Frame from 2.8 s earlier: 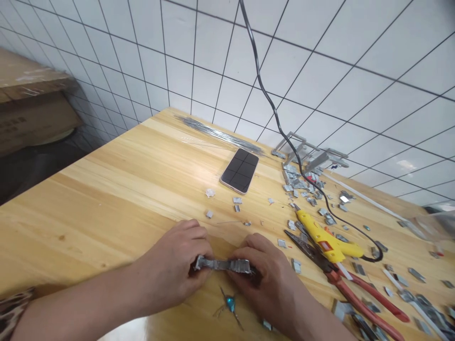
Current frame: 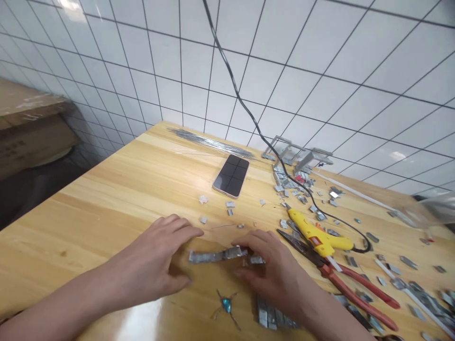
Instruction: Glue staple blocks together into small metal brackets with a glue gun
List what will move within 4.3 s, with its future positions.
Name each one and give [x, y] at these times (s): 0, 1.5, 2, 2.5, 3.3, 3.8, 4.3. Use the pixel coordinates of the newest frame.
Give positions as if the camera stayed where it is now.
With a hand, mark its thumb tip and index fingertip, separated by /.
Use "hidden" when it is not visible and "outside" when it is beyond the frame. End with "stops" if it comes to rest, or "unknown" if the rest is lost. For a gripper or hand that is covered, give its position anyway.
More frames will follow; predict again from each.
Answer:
U-shaped staple bracket: [217, 256] [232, 250] stops
left hand: [183, 270]/[203, 238] [228, 252]/[237, 256] [227, 251]/[236, 253] [228, 251]/[235, 254] stops
right hand: [244, 270]/[232, 252] [251, 248]/[247, 253] [263, 250]/[257, 240] [248, 259]/[245, 253] [239, 263]/[241, 257] [239, 262]/[236, 258] [242, 272]/[243, 270]

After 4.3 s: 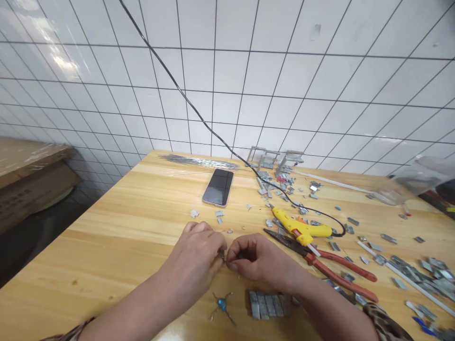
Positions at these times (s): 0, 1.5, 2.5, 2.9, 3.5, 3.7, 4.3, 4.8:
U-shaped staple bracket: [222, 255] [223, 254] [222, 254] [222, 254] [222, 255] [221, 254] [221, 255] [205, 264]
left hand: [215, 255]/[223, 259] [215, 255]/[224, 256] [213, 255]/[223, 256] [212, 257]/[223, 257] [211, 253]/[221, 257] [211, 254]/[221, 259] [213, 254]/[221, 259] [213, 260]/[220, 247]
right hand: [229, 270]/[230, 268] [244, 215]/[245, 209] [233, 259]/[225, 260] [231, 263]/[228, 261] [230, 259]/[225, 261] [230, 260]/[226, 263] [234, 266]/[228, 269] [257, 215]/[252, 219]

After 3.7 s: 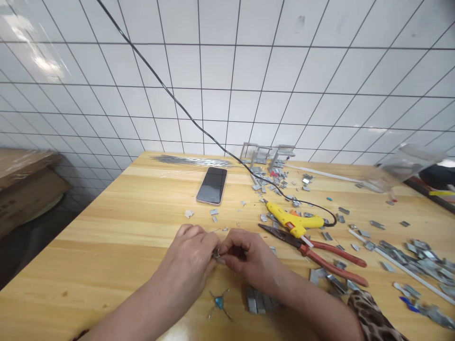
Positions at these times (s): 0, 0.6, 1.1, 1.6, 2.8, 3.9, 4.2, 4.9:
U-shaped staple bracket: [215, 254] [215, 255] [199, 265] stops
left hand: [206, 254]/[216, 258] [208, 254]/[216, 259] [208, 260]/[215, 246] [170, 225]/[170, 229] [177, 226]/[175, 234] [178, 229]/[176, 234] [179, 230]/[178, 235] [179, 234]/[178, 243]
right hand: [225, 258]/[222, 262] [229, 265]/[223, 268] [251, 212]/[247, 216] [245, 208]/[244, 216] [252, 198]/[251, 203] [254, 206]/[247, 202] [247, 200]/[245, 197] [242, 218]/[235, 217]

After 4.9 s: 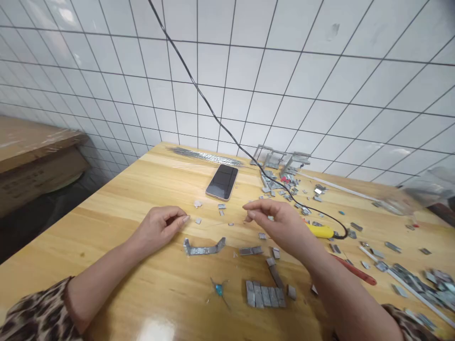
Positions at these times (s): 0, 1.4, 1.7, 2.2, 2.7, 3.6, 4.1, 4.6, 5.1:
left hand: [188, 218]/[185, 226] [193, 253]/[198, 255] [193, 253]/[200, 253] [193, 253]/[200, 254] [191, 257]/[200, 249] [190, 254]/[195, 255] stops
right hand: [250, 212]/[243, 211] [229, 256]/[224, 254] [226, 254]/[223, 255] [223, 252]/[221, 255] [226, 255]/[220, 249] [228, 253]/[224, 254] [255, 229]/[254, 227] [300, 237]/[310, 251] [275, 281]/[273, 289]

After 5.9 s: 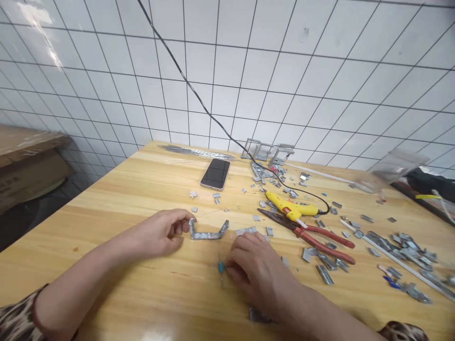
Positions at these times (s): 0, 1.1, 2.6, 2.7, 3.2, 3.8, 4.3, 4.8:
blue gem with wire legs: [222, 268] [237, 283] [240, 305] [239, 305] [240, 297] [239, 292] [239, 301] [238, 299]
left hand: [184, 240]/[196, 229] [247, 277]/[233, 291] [238, 297]/[225, 300] [237, 296]/[222, 294] [241, 291]/[234, 284] [245, 295]/[230, 290] [247, 293]/[235, 309] [246, 295]/[233, 302]
right hand: [230, 261]/[233, 274] [251, 284]/[244, 290] [242, 308]/[233, 303] [242, 306]/[232, 305] [244, 294]/[243, 304] [241, 268]/[251, 274] [236, 277]/[239, 282] [236, 273]/[235, 280]

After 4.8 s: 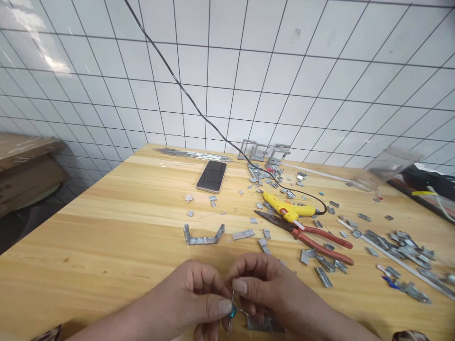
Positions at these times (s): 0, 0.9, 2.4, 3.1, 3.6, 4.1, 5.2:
blue gem with wire legs: [232, 311] [224, 267] [227, 278] [272, 274] [245, 241] hidden [275, 201]
left hand: [241, 306]/[229, 312] [225, 270]/[225, 265] [232, 273]/[233, 278] [272, 270]/[261, 270] [251, 237]/[241, 240] unknown
right hand: [230, 282]/[231, 288] [237, 267]/[244, 282] [233, 271]/[233, 276] [270, 261]/[270, 267] [322, 245]/[297, 223] [320, 255]/[300, 221] unknown

